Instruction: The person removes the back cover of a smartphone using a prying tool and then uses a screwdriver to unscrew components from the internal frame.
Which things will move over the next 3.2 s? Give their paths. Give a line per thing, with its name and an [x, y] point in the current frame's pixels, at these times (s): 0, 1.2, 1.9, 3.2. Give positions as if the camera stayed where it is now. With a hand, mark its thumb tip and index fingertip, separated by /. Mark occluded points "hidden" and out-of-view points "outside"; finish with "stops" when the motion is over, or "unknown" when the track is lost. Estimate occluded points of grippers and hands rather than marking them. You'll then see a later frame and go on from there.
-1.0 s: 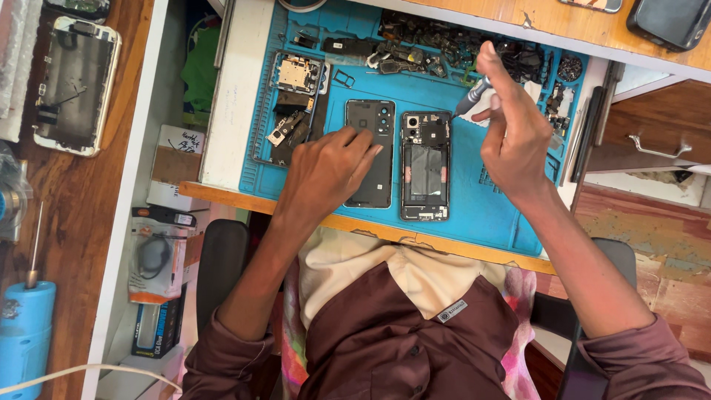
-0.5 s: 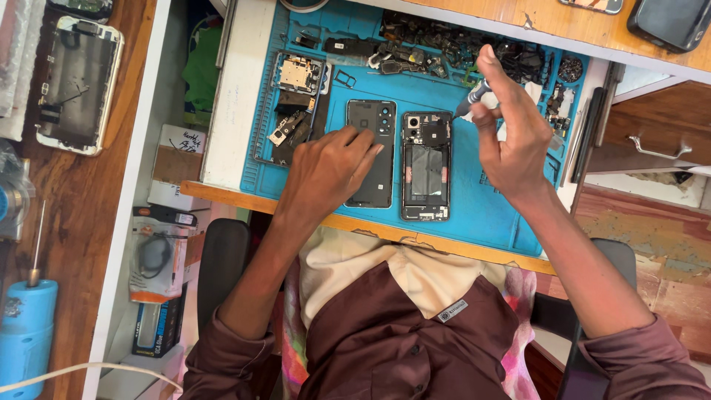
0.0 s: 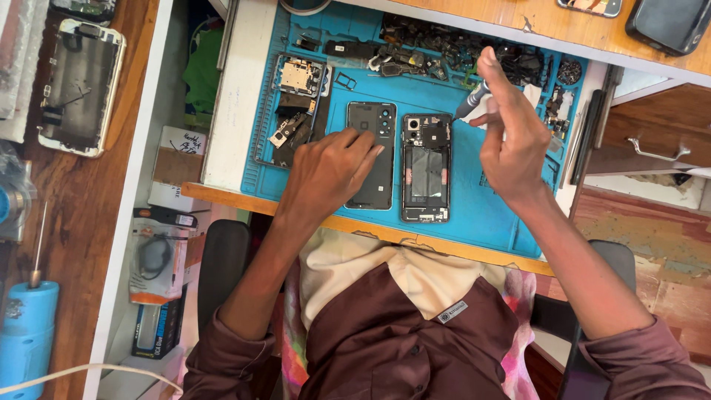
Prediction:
silver precision screwdriver: [474, 99] [452, 126] [492, 92] [462, 96]
left hand: [378, 149]/[367, 144] [407, 166]/[401, 154] [375, 144]/[361, 141] [409, 185]/[401, 172]
right hand: [489, 97]/[488, 57] [442, 141]/[481, 89] [483, 100]/[528, 63] [438, 104]/[462, 73]

